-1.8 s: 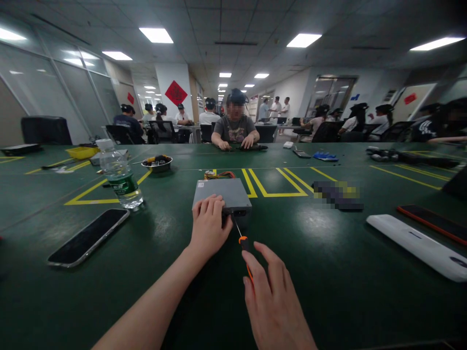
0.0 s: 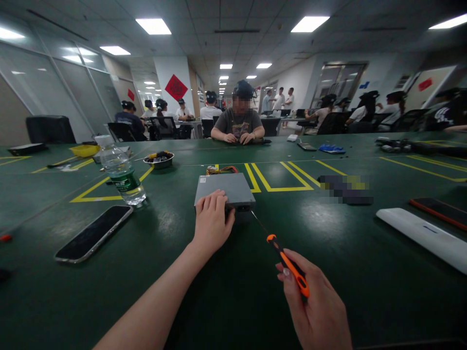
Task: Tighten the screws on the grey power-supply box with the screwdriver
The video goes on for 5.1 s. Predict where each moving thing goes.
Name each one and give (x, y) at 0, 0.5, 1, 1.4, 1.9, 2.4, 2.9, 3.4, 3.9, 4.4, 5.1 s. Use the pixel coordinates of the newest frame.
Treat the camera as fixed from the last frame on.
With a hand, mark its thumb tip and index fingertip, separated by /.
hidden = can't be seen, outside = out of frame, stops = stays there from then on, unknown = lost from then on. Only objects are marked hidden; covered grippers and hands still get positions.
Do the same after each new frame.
orange and black screwdriver: (279, 252) (279, 249) (278, 249) (279, 249) (278, 248) (276, 246) (275, 245) (277, 245) (276, 244) (278, 247) (273, 245)
right hand: (287, 274)/(283, 250) (284, 270)/(281, 247) (284, 269)/(280, 248) (284, 271)/(281, 248) (283, 269)/(280, 246) (279, 268)/(271, 254) (278, 266)/(273, 246) (280, 266)/(277, 246) (280, 265)/(273, 247) stops

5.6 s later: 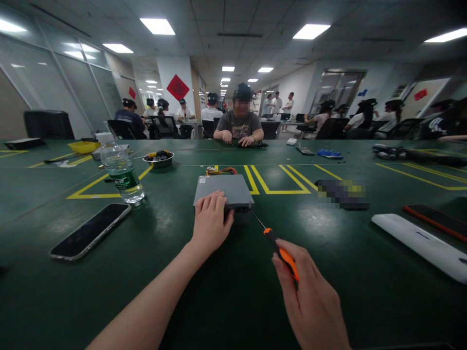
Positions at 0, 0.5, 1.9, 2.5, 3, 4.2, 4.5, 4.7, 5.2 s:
orange and black screwdriver: (276, 245) (274, 248) (244, 252) (254, 244) (248, 245) (254, 242) stops
right hand: (276, 265)/(274, 244) (279, 269)/(274, 247) (246, 279)/(239, 250) (263, 269)/(254, 244) (256, 271)/(237, 255) (259, 264)/(253, 247) (258, 270)/(250, 248) (258, 263)/(255, 247) (252, 265)/(252, 249)

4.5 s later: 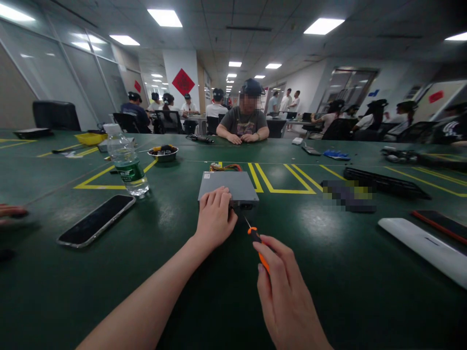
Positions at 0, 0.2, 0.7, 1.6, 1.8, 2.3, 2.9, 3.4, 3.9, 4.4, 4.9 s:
orange and black screwdriver: (258, 240) (259, 240) (258, 242) (259, 244) (257, 247) (277, 246) (278, 249) (278, 249) (272, 247) (275, 245) (267, 247)
right hand: (264, 266)/(256, 245) (264, 260)/(261, 244) (258, 261)/(258, 246) (271, 249)/(255, 255) (270, 252)/(255, 259) (289, 255)/(274, 255) (281, 258)/(277, 250) (281, 263)/(278, 249) (272, 267)/(269, 250) (277, 266)/(275, 246) (270, 274)/(261, 248)

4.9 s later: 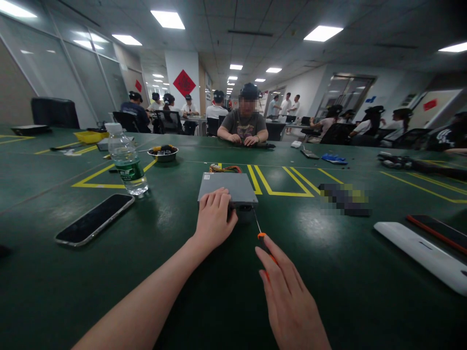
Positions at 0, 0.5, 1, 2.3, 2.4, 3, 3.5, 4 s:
right hand: (268, 274)/(260, 249) (276, 273)/(275, 249) (273, 271)/(270, 246) (271, 267)/(270, 246) (267, 266)/(270, 244) (270, 268)/(271, 249) (273, 265)/(272, 248) (270, 260)/(273, 248)

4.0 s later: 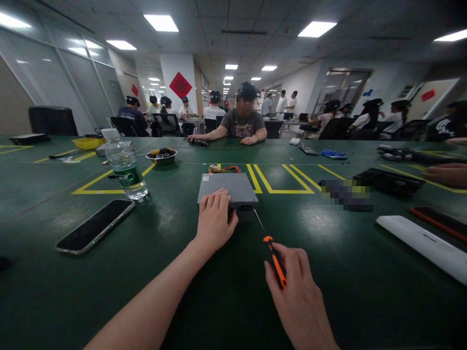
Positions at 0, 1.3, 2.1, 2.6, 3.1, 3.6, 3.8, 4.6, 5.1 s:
orange and black screwdriver: (272, 250) (259, 248) (256, 245) (249, 246) (249, 247) (244, 253) (245, 251) (250, 243) (249, 243)
right hand: (272, 260)/(275, 247) (259, 257)/(259, 244) (263, 277)/(254, 276) (260, 294)/(247, 276) (257, 290)/(249, 278) (248, 300)/(235, 284) (247, 292)/(237, 274) (260, 279)/(245, 277) unknown

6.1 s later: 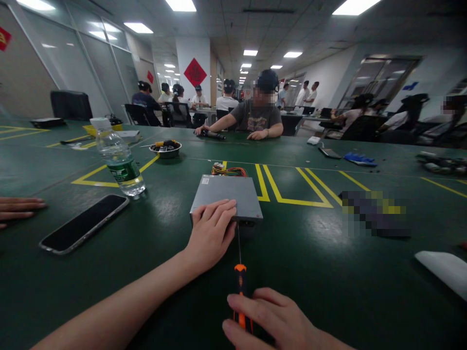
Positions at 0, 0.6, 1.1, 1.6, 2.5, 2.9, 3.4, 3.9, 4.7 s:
orange and black screwdriver: (241, 282) (241, 283) (238, 284) (241, 284) (240, 294) (247, 288) (243, 292) (247, 287) (287, 292)
right hand: (247, 344)/(232, 328) outside/(236, 323) outside/(231, 318) outside/(226, 322) outside/(234, 326) (252, 327)/(243, 295) (242, 334)/(248, 293) (242, 330)/(253, 293) (294, 332)/(296, 297)

